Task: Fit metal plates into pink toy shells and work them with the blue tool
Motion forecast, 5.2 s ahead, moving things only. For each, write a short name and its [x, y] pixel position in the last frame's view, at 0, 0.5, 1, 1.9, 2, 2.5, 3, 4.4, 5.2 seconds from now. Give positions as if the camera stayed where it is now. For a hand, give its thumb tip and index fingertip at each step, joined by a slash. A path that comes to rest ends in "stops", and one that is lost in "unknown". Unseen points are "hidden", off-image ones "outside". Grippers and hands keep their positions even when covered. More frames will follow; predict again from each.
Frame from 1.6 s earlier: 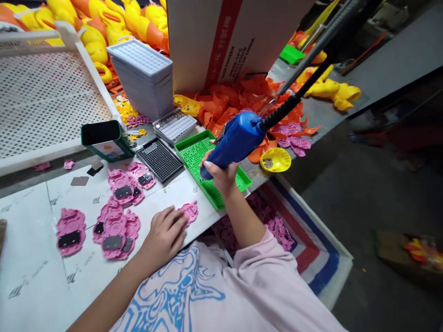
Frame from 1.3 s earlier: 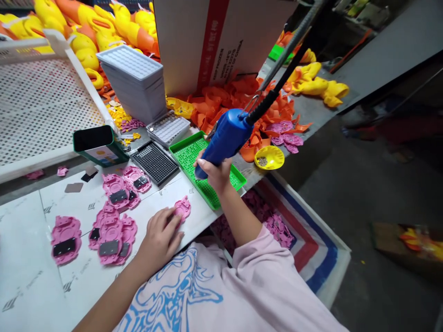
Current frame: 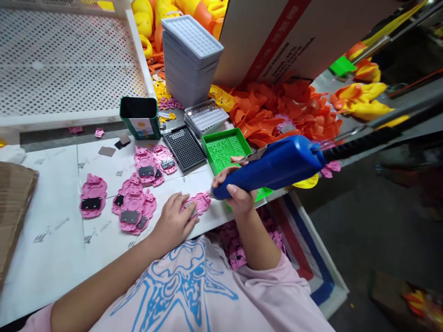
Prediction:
blue electric screwdriver: [270, 168] [266, 172] [398, 195] [284, 141] [284, 140] [342, 162] [287, 185] [329, 157] [281, 138]
pink toy shell with metal plate: [132, 209] [132, 209] [132, 209] [133, 209] [141, 211] [198, 217] stops
left hand: [195, 216]/[196, 204] [193, 220]/[194, 209] [218, 261]/[226, 232] [138, 213]/[135, 202] [147, 217]/[146, 204] [196, 226]/[200, 217] [196, 225]/[198, 216] stops
right hand: [226, 185]/[227, 170] [223, 190]/[227, 175] [307, 196]/[308, 184] [244, 154]/[249, 154] [246, 153]/[249, 156] [274, 177]/[275, 160] [243, 204]/[243, 179] [264, 167]/[263, 159] [241, 153]/[246, 150]

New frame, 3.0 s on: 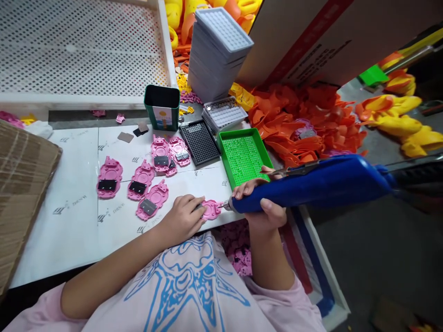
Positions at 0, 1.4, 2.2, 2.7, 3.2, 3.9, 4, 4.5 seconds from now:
blue electric screwdriver: [315, 184] [367, 159] [308, 138] [312, 140] [308, 138] [344, 183] [323, 188] [300, 191]
right hand: [262, 200]/[263, 175] [289, 165]/[287, 157] [262, 150]/[267, 148] [266, 149]/[268, 150] [262, 150]/[268, 142] [282, 194]/[278, 179] [267, 200]/[270, 182] [252, 202]/[253, 188]

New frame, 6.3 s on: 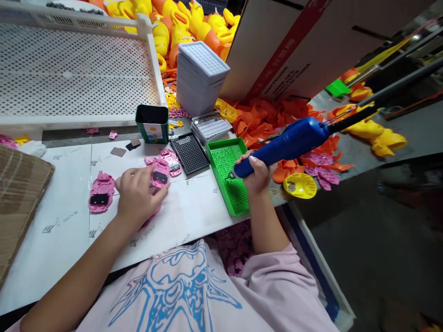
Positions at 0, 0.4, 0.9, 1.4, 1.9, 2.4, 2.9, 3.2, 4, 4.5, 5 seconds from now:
blue electric screwdriver: [284, 146] [328, 154] [275, 172] [267, 181] [294, 167] [288, 141] [286, 144] [286, 144] [288, 146] [284, 144] [333, 167]
pink toy shell with metal plate: [159, 175] [196, 209] [199, 213] [199, 213] [201, 215] [200, 212] [201, 212] [201, 213] [204, 210] stops
left hand: [167, 184]/[156, 168] [200, 226]/[195, 209] [201, 233]/[197, 213] [201, 232]/[197, 214] [200, 229]/[199, 211] [196, 225]/[196, 211] [195, 224]/[198, 209] [195, 223]/[199, 208] [197, 219]/[200, 206] [197, 218]/[201, 205] [199, 220]/[196, 201]
right hand: [250, 157]/[254, 157] [279, 163]/[278, 158] [235, 186]/[240, 167] [223, 195]/[230, 179] [248, 178]/[250, 166] [255, 151]/[257, 153] [253, 155]/[259, 154] [255, 154]/[260, 150] [254, 154]/[255, 158] [252, 154]/[252, 155] [276, 179]/[275, 168]

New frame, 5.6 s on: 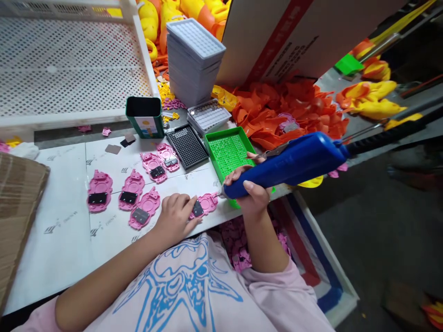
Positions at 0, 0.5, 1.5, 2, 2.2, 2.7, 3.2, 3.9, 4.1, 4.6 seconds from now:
blue electric screwdriver: [287, 166] [272, 171] [327, 142] [296, 134] [293, 135] [344, 143] [278, 161] [267, 160] [264, 168] [282, 158]
pink toy shell with metal plate: [168, 157] [168, 157] [167, 155] [175, 169] [181, 179] [201, 204] stops
pink toy shell with metal plate: [154, 167] [154, 167] [153, 162] [159, 178] [166, 185] [183, 202] stops
left hand: [198, 217]/[196, 199] [199, 218]/[196, 199] [191, 179]/[180, 158] [190, 196]/[183, 174] [192, 203]/[190, 184] [202, 221]/[205, 208] stops
right hand: [244, 181]/[247, 161] [225, 191]/[229, 178] [278, 154]/[280, 153] [257, 148]/[259, 149] [255, 149]/[257, 150] [284, 157]/[280, 148] [236, 176]/[240, 159] [230, 178]/[233, 164] [219, 185]/[221, 174] [238, 173]/[238, 165]

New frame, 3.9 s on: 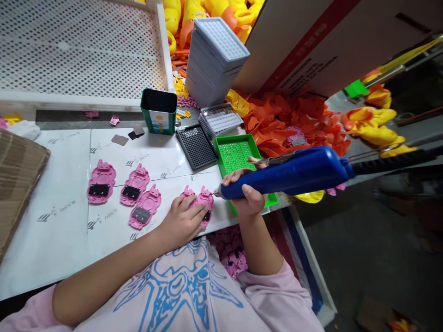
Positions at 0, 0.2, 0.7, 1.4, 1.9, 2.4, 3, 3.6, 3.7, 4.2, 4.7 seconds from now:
blue electric screwdriver: [287, 173] [283, 180] [305, 173] [306, 147] [310, 146] [301, 173] [282, 171] [271, 178] [281, 176] [285, 172] [272, 176]
right hand: [245, 185]/[248, 172] [233, 192]/[234, 181] [255, 182]/[254, 173] [269, 154]/[270, 156] [272, 154]/[273, 153] [252, 185]/[252, 174] [239, 183]/[248, 160] [226, 190]/[228, 181] [236, 188]/[237, 178] [239, 184]/[245, 170] [221, 188]/[224, 180]

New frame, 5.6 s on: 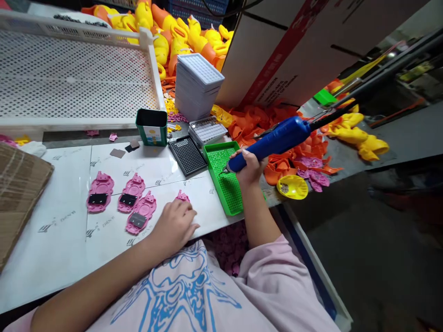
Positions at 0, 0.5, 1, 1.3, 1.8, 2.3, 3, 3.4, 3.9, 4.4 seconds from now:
blue electric screwdriver: [271, 143] [267, 141] [290, 155] [261, 170] [253, 179] [286, 164] [280, 163] [274, 165] [329, 164] [277, 164]
pink toy shell with metal plate: [182, 206] [193, 208] [198, 211] [198, 212] [199, 212] [198, 212] [202, 208] stops
left hand: [197, 224]/[196, 219] [194, 227]/[197, 215] [196, 228]/[203, 215] [197, 228]/[203, 213] [198, 228]/[204, 213] [200, 232]/[203, 214] [196, 222]/[204, 211] [196, 223]/[205, 211] [196, 224]/[201, 211] [196, 221]/[202, 209]
right hand: [244, 150]/[244, 153] [239, 151]/[240, 154] [251, 167]/[250, 159] [229, 182]/[233, 165] [214, 191]/[219, 181] [241, 178]/[244, 166] [248, 171]/[246, 174] [242, 175]/[244, 174] [272, 173]/[273, 172] [246, 171]/[246, 171]

